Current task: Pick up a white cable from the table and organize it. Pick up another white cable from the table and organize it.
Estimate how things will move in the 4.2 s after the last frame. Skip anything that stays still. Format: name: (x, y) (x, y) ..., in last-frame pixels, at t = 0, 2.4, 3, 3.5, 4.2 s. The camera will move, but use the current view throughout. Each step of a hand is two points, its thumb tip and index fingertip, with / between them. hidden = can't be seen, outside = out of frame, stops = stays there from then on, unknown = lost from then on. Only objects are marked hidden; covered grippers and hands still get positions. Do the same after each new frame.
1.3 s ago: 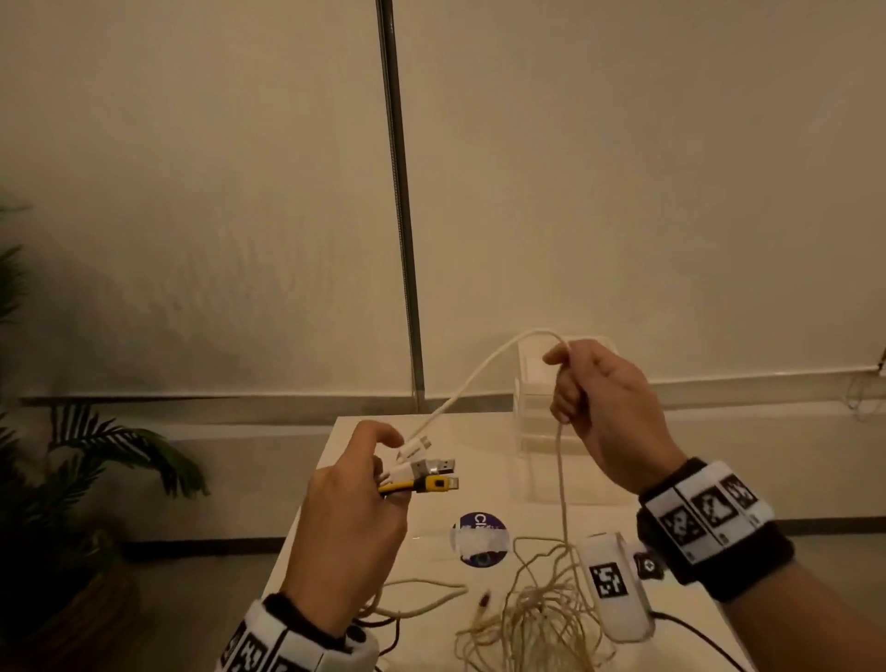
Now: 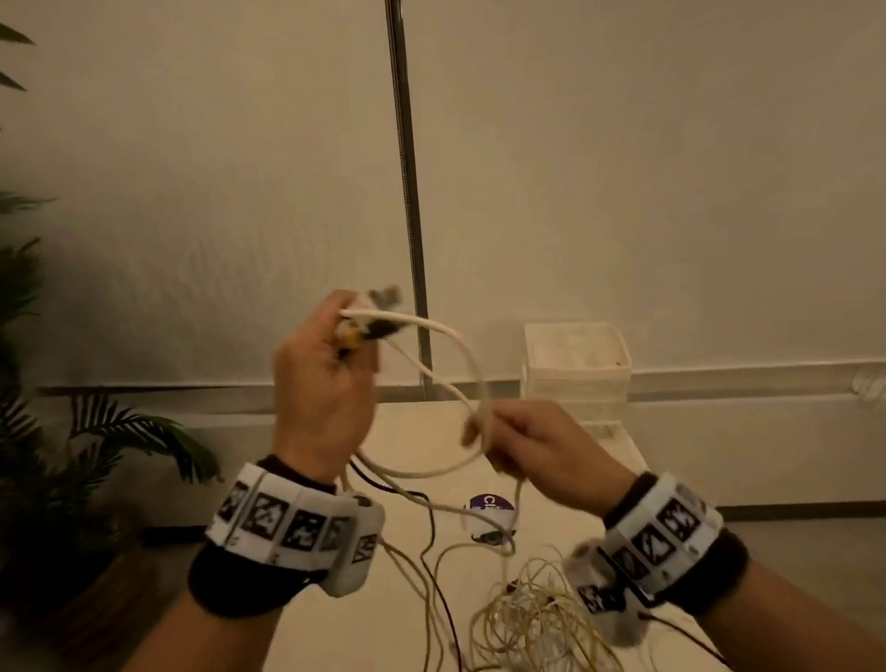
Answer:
bundle of USB cables: (357, 416) (503, 531) (498, 483) (433, 444) (451, 466)
white cable: hidden outside (569, 465) (505, 416) (507, 435)
left hand: (375, 308)/(389, 328) (531, 466)/(523, 476) (526, 391)/(515, 434) (456, 350)/(460, 369) (478, 363)/(500, 370)
right hand: (479, 416)/(473, 451) outside (628, 336)/(637, 329) (464, 362)/(467, 326) (464, 375)/(495, 361)

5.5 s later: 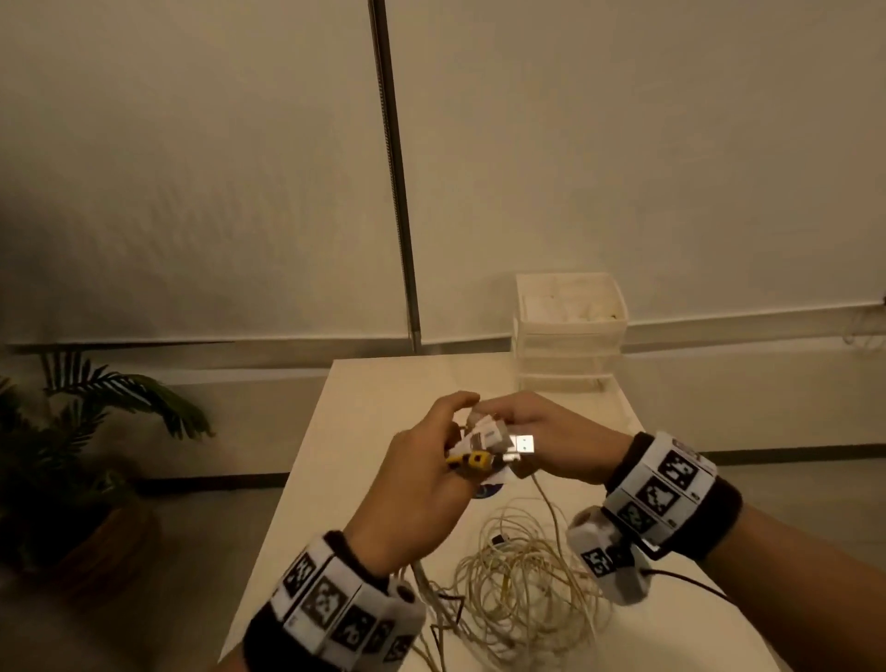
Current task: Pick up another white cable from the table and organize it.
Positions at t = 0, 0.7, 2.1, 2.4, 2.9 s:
bundle of USB cables: (443, 520) (364, 484) (272, 450) (249, 473) (339, 476)
white cable: (537, 482) (491, 410) (455, 390) (473, 363) (549, 394)
tangle of yellow and white cables: (523, 589) (504, 578) (502, 524) (505, 515) (501, 515)
left hand: (480, 451)/(491, 401) (388, 395)/(396, 310) (259, 333)/(279, 343) (198, 342)/(210, 370) (363, 386)/(404, 336)
right hand: (467, 431)/(484, 456) (515, 427)/(521, 459) (495, 414)/(498, 429) (529, 380)/(523, 394) (520, 304)/(512, 320)

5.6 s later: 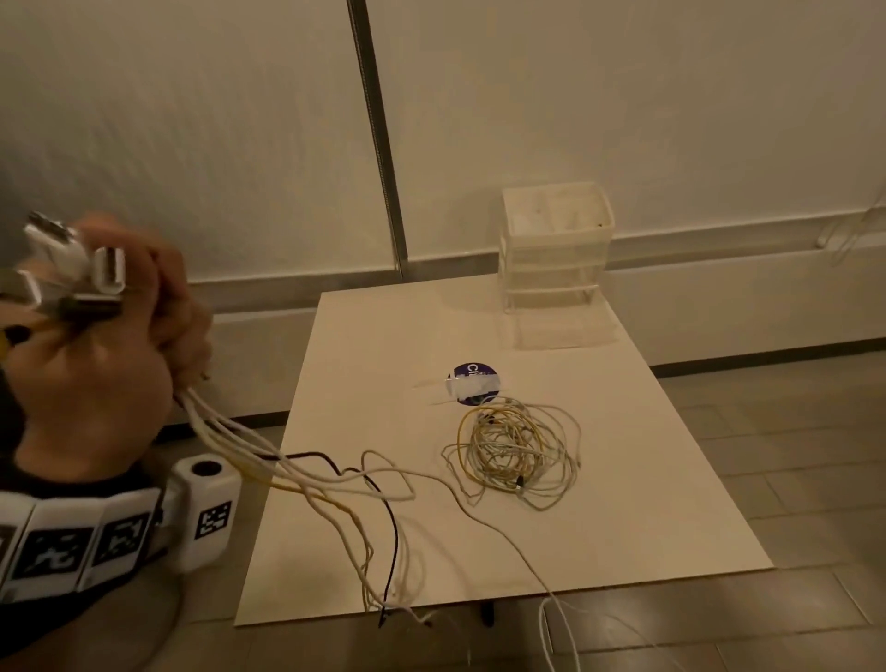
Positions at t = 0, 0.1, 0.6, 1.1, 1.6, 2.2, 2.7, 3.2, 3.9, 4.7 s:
bundle of USB cables: hidden hidden hidden (399, 358) (445, 326) (431, 288) (392, 299) (404, 321) (417, 322) (434, 327)
white cable: hidden hidden (568, 449) (568, 449) (572, 344) (511, 284) (474, 297) (520, 288) (524, 305) (508, 303)
tangle of yellow and white cables: (508, 448) (508, 448) (508, 448) (508, 448) (508, 448) (508, 448) (508, 448) (528, 420) (532, 411) (511, 376)

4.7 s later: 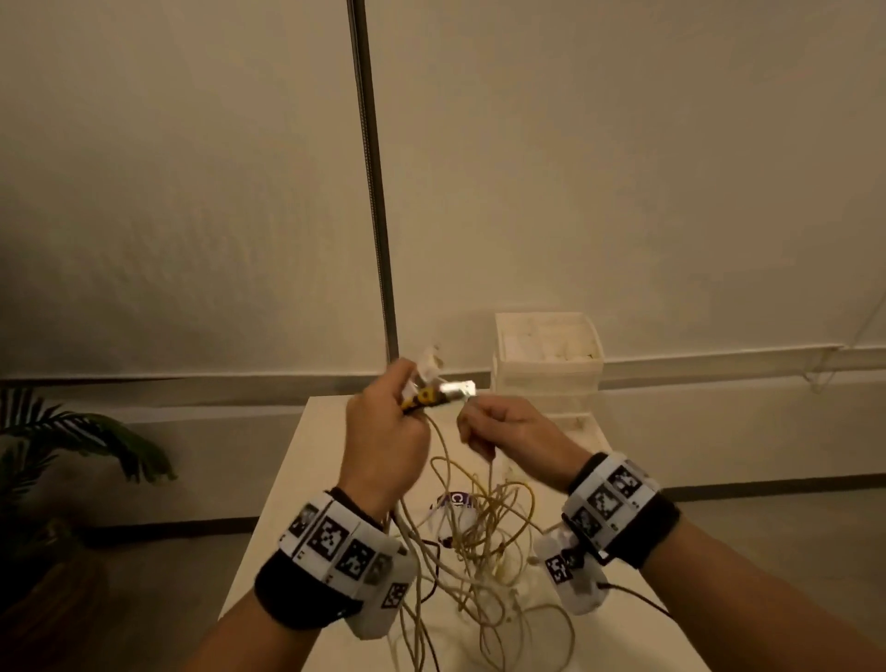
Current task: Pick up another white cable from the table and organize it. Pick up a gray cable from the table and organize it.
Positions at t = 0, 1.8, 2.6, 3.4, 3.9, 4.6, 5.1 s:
bundle of USB cables: (404, 506) outside (416, 605) (405, 486) (360, 544) (334, 492) (408, 538)
white cable: hidden outside (568, 567) (445, 471) (514, 482) (477, 432) (535, 544)
tangle of yellow and white cables: (491, 547) (505, 645) stops
left hand: (410, 399)/(436, 392) outside (446, 436)/(477, 481) (398, 358)/(429, 399) (441, 443)/(453, 452) (347, 359)/(353, 344) (439, 427)/(458, 449)
right hand: (468, 414)/(468, 444) outside (610, 444)/(603, 451) (457, 482)/(443, 482) (524, 473)/(532, 505) (505, 452)/(507, 487) (489, 452)/(480, 488)

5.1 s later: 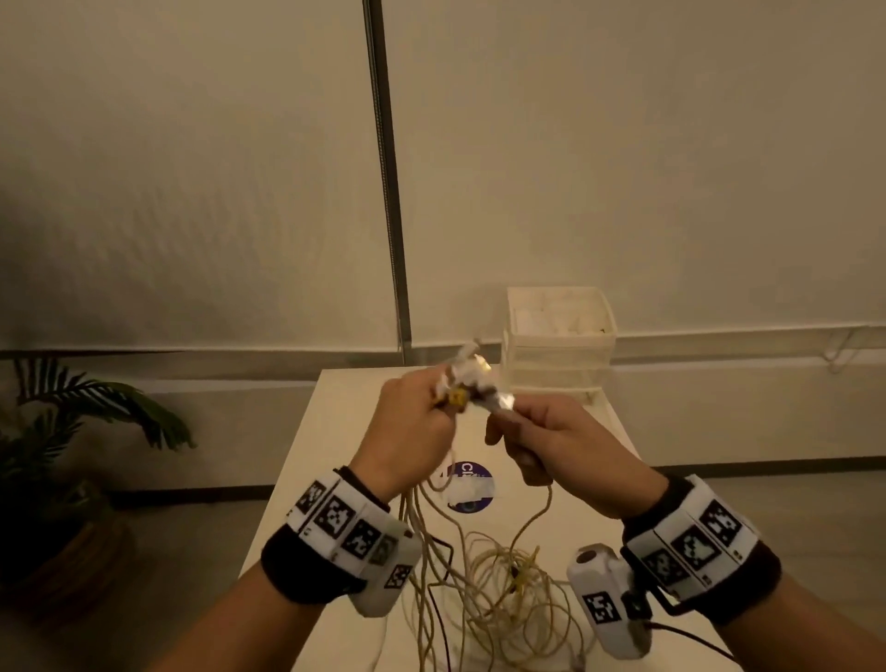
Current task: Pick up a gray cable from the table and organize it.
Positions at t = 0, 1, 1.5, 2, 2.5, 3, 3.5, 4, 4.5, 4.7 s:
bundle of USB cables: (422, 492) (417, 511) (334, 556) (306, 642) (373, 625) (417, 593) (432, 573) (438, 511) (444, 498) (400, 445)
white cable: (545, 499) (515, 445) outside hidden hidden hidden hidden hidden hidden hidden
light gray cable: hidden (574, 636) (574, 636) (574, 636) (574, 636) (593, 671) (628, 664) (510, 511) (472, 496) (440, 453)
left hand: (452, 388)/(471, 409) (450, 388)/(468, 408) (379, 438)/(381, 451) (361, 517)/(376, 536) (412, 508)/(399, 527) (438, 454)/(432, 515) (449, 445)/(438, 494) (434, 386)/(466, 396) (465, 385)/(500, 393) (397, 327)/(419, 369)
right hand: (501, 411)/(492, 446) (542, 471)/(518, 492) unknown

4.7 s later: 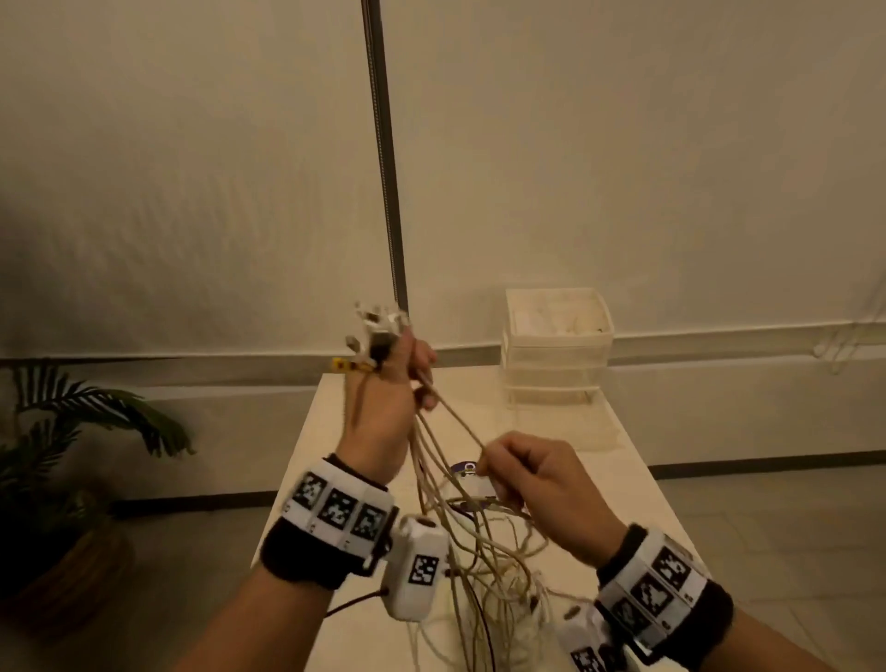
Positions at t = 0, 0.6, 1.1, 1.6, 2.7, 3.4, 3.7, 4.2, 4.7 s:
bundle of USB cables: (415, 436) (434, 493) (448, 499) (389, 456) (480, 505) (440, 484) (466, 500) (467, 495) (463, 501)
light gray cable: (468, 432) (500, 469) (561, 467) (521, 413) (590, 459) (555, 391) (604, 442) (587, 451) (584, 467)
left hand: (410, 324)/(432, 363) (461, 403)/(496, 412) (494, 427)/(487, 438) (408, 346)/(420, 328) (492, 422)/(519, 413) (455, 399)/(477, 343) (485, 410)/(513, 402) (485, 396)/(493, 346) (499, 406)/(504, 393)
right hand: (488, 449)/(482, 477) (504, 444)/(501, 465) (497, 438)/(490, 447) (522, 450)/(531, 485) (517, 404)/(521, 438) (533, 404)/(537, 442) (527, 389)/(531, 424) (513, 391)/(510, 424) (505, 398)/(482, 402)

